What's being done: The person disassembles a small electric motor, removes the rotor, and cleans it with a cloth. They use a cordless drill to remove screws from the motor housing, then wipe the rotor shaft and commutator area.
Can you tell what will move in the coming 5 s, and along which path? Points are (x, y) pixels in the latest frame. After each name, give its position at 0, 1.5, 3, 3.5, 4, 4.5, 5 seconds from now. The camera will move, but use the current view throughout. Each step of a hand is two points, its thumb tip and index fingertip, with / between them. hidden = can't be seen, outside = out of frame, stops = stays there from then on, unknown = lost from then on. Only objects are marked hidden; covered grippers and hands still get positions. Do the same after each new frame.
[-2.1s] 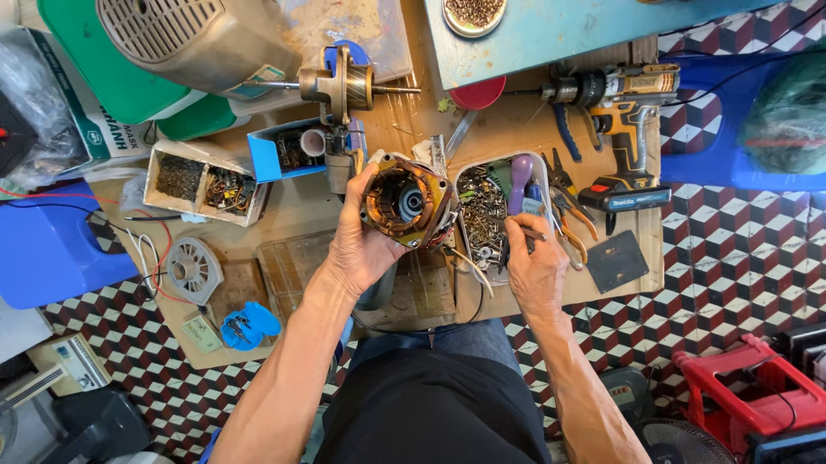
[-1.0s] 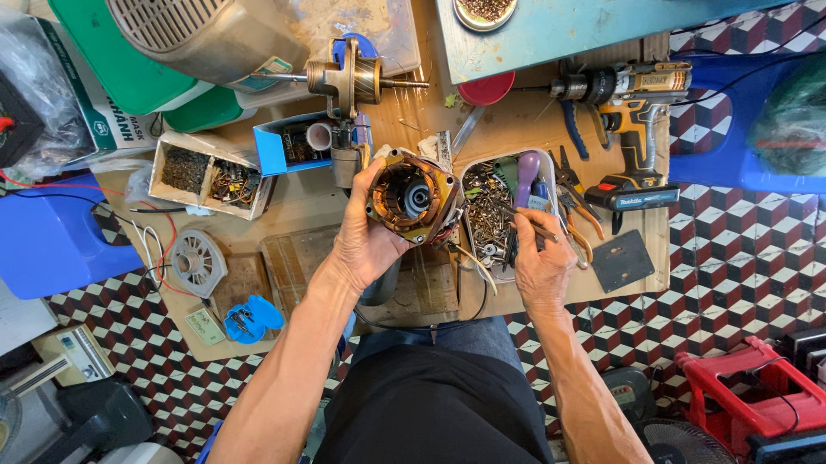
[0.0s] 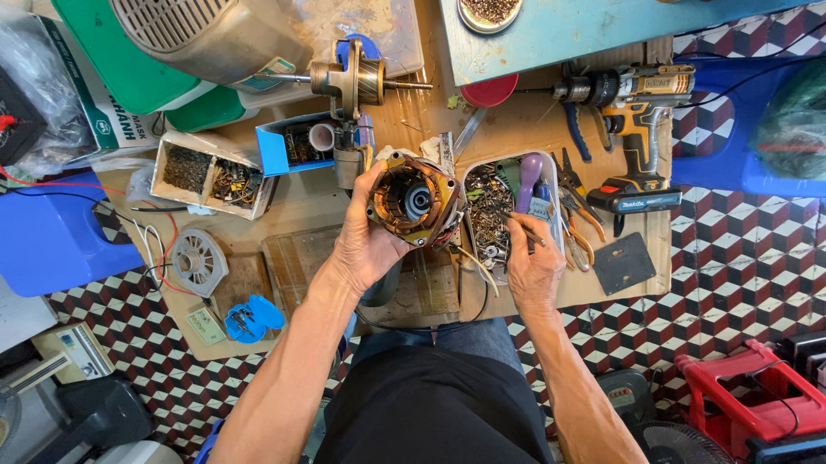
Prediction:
motor stator housing with copper windings: (414, 200) (495, 180) (544, 186) (557, 141) (570, 109) (570, 94) (575, 97)
metal tweezers: (530, 232) (587, 183) (648, 222) (651, 193) (661, 175) (660, 167) (734, 169)
left hand: (373, 165)/(424, 167) (459, 141)/(500, 147) (508, 141)/(550, 149) (521, 85)/(565, 101) (533, 49)/(578, 71) (529, 27)/(579, 54) (539, 29)/(580, 57)
right hand: (513, 224)/(515, 216) (584, 180)/(583, 175) (629, 214)/(633, 211) (630, 186)/(637, 184) (641, 169)/(645, 166) (638, 161)/(645, 157) (706, 160)/(707, 155)

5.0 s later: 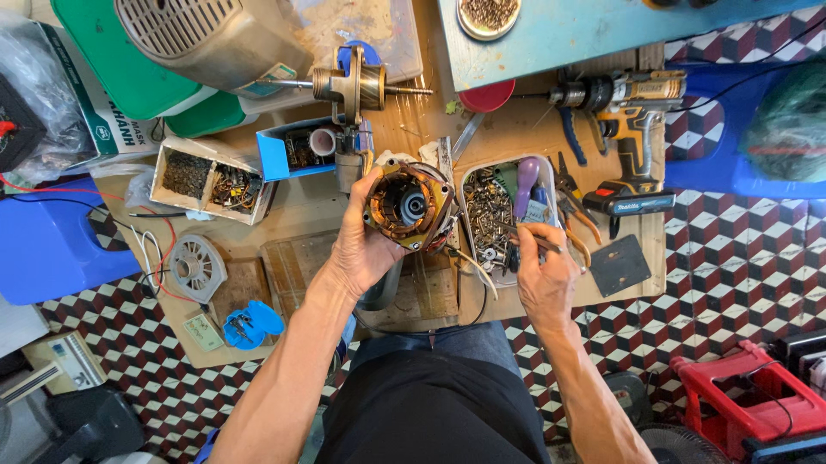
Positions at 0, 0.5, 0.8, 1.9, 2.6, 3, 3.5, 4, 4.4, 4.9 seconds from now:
motor stator housing with copper windings: (408, 206) (398, 212) (398, 208) (400, 196) (406, 206) (393, 190) (381, 159) (331, 164) (321, 176) (338, 177)
metal tweezers: (542, 241) (514, 237) (512, 232) (520, 225) (629, 118) (618, 59) (620, 129) (623, 21) (545, 121) (516, 111)
left hand: (370, 172)/(417, 174) (355, 175)/(408, 175) (355, 172)/(411, 175) (354, 159)/(413, 164) (368, 166)/(426, 173) (346, 144)/(414, 153) (338, 115)/(405, 129) (272, 120)/(348, 123) (264, 131)/(332, 132) (286, 138)/(350, 145)
right hand: (524, 234)/(527, 229) (498, 236)/(503, 229) (496, 230)/(502, 223) (504, 221)/(510, 216) (658, 114)/(667, 109) (644, 20)/(656, 9) (667, 115)/(665, 109) outside (584, 86)/(560, 99) (405, 109)/(409, 82)

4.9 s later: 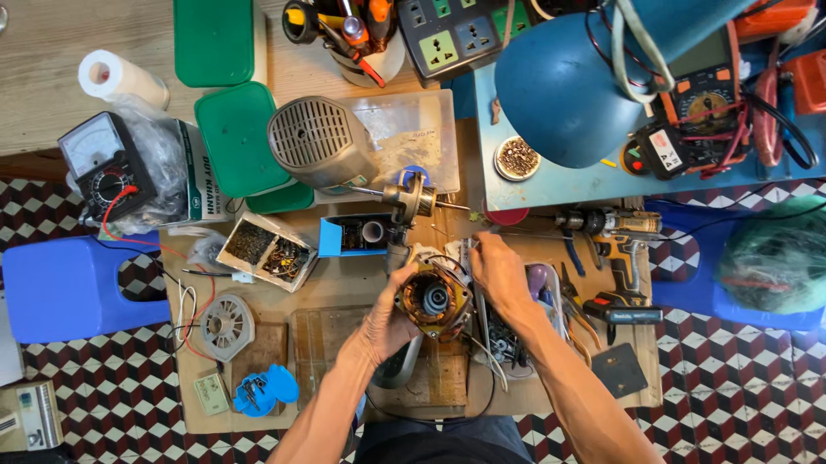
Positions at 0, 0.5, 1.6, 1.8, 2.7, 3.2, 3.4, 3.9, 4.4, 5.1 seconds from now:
motor stator housing with copper windings: (435, 298) (436, 311) (468, 322) (471, 322) (488, 313) (488, 319) (487, 319) (483, 325) stops
left hand: (409, 267)/(441, 273) (411, 280)/(441, 287) (433, 301)/(462, 298) (438, 302)/(463, 301) (454, 291)/(481, 300) (455, 295)/(489, 309) (454, 297)/(489, 308) (446, 311)/(467, 299) (449, 313)/(472, 305) (448, 318)/(468, 307)
right hand: (473, 248)/(478, 230) (458, 238)/(460, 234) (514, 366)/(520, 358) (518, 365)/(521, 356) (538, 349)/(539, 338) (525, 350)/(525, 340) (533, 353)/(532, 339) (529, 370)/(525, 354) (529, 379)/(528, 360) (505, 378)/(513, 369)

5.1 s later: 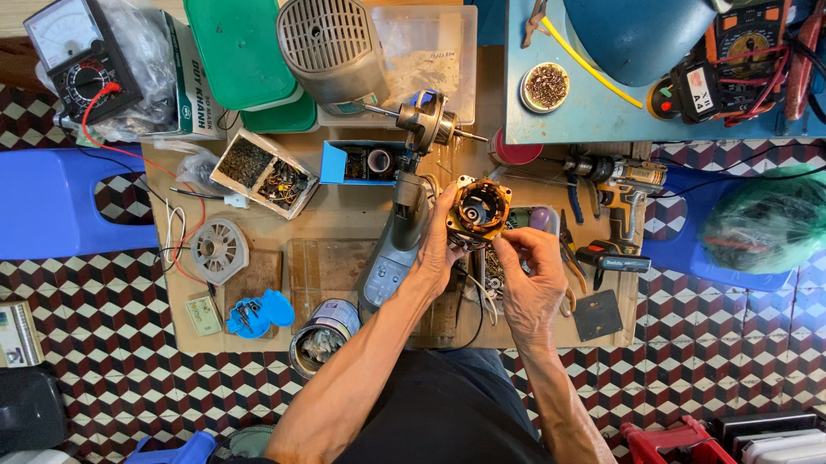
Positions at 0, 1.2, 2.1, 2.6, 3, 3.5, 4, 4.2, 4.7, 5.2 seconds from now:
left hand: (447, 192)/(465, 193) (448, 193)/(471, 194) (449, 195)/(473, 194) (448, 197)/(477, 199) stops

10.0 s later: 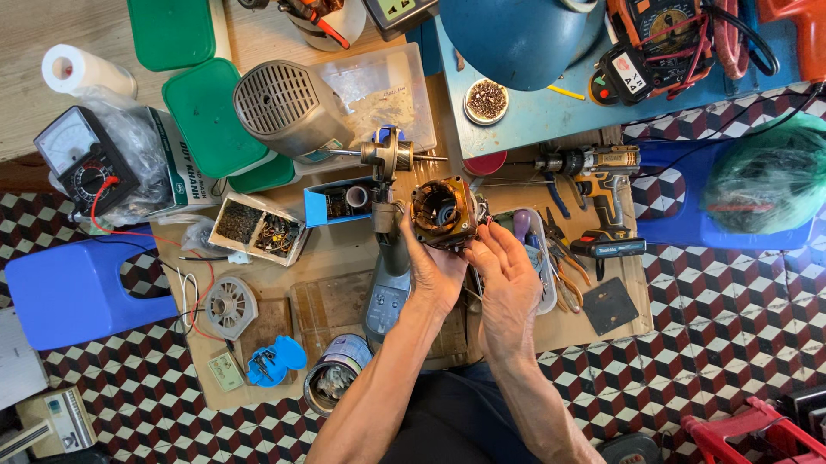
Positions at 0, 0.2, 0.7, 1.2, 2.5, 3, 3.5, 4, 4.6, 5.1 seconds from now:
motor stator housing with copper windings: (443, 210) (446, 211) (457, 216) (459, 213) (463, 210) (463, 209) (465, 210) stops
left hand: (403, 208)/(447, 193) (406, 210)/(443, 199) (416, 208)/(447, 201) (418, 207)/(441, 199) (423, 205)/(445, 201) (422, 205)/(446, 199) (424, 204)/(447, 202) stops
right hand: (482, 246)/(490, 224) (486, 246)/(490, 226) (484, 251)/(490, 226) (481, 253)/(489, 228) (489, 251)/(504, 229) (494, 243)/(493, 224) (483, 239)/(499, 228) (489, 248)/(506, 227) (495, 240)/(502, 227) (487, 241)/(507, 219)

